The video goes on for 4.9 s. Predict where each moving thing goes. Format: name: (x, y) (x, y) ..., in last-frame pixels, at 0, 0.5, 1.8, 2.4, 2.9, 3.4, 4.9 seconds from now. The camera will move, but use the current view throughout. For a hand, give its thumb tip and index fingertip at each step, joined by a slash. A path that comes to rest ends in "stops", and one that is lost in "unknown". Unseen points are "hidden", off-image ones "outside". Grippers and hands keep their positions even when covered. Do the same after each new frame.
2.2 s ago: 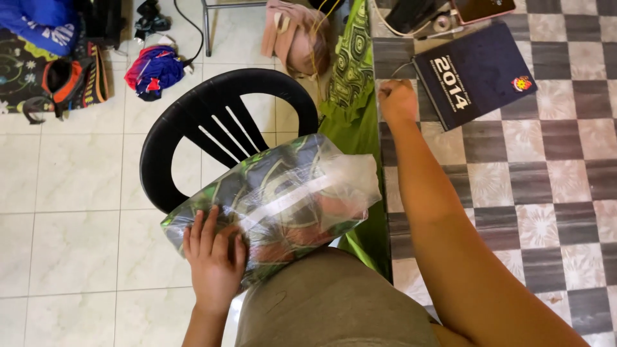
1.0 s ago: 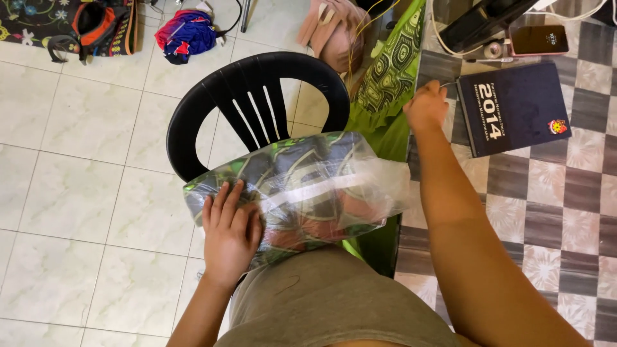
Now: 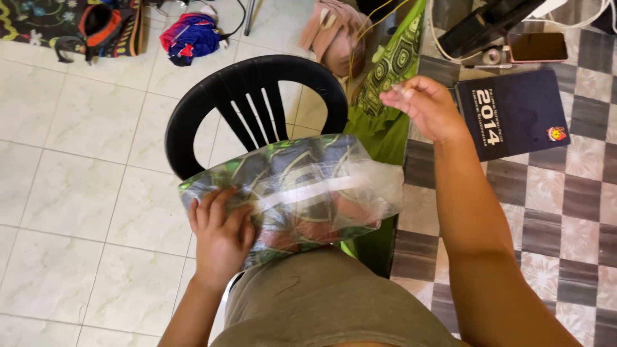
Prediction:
plastic-wrapped green patterned bundle: (289, 198) (271, 204) (258, 213) (253, 214) (259, 209) stops
piece of clear tape: (395, 93) (266, 195) (251, 209) (235, 205) (236, 210) (232, 213) (227, 216)
left hand: (250, 216)/(249, 210) (253, 235)/(245, 214) (236, 250)/(233, 225) (242, 239)/(214, 225) (224, 215)/(223, 221) (232, 228)/(225, 221) (231, 225)/(229, 213)
right hand: (405, 94)/(404, 93) (277, 206)/(262, 182) (252, 206)/(247, 203) (241, 205)/(229, 179) (245, 206)/(240, 172) (240, 206)/(232, 169) (234, 219)/(216, 178)

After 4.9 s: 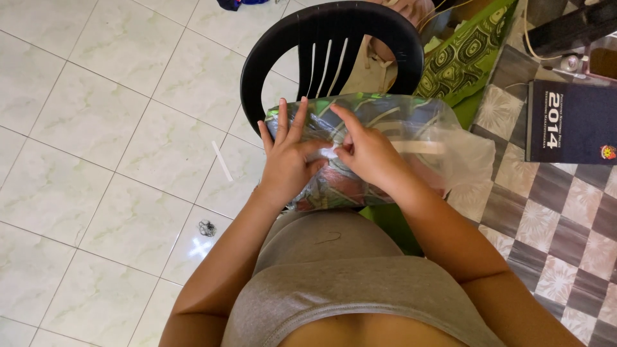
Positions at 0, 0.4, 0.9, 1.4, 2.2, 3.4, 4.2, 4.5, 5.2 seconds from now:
plastic-wrapped green patterned bundle: (362, 150) (363, 148) (362, 148) (377, 147) (386, 139) (381, 143) (377, 141) (385, 144) (400, 146)
piece of clear tape: (330, 151) (334, 148) (348, 147) hidden hidden hidden hidden hidden hidden
piece of clear tape: hidden hidden hidden hidden hidden hidden hidden (474, 88) (482, 113)
left hand: (328, 162)/(331, 149) (331, 151)/(331, 145) (331, 153)/(329, 144) (347, 150)/(349, 138) (329, 136)/(336, 121) (306, 145)/(321, 127) (303, 149)/(318, 132) (315, 145)/(332, 129) (478, 116)/(488, 83)
right hand: (337, 155)/(332, 110) (340, 150)/(346, 111) (374, 145)/(381, 111) (568, 116)/(570, 109) (492, 116)/(489, 108) (486, 100)/(496, 98) (482, 102)/(480, 98) (475, 89)/(470, 91) (483, 133)/(492, 107)

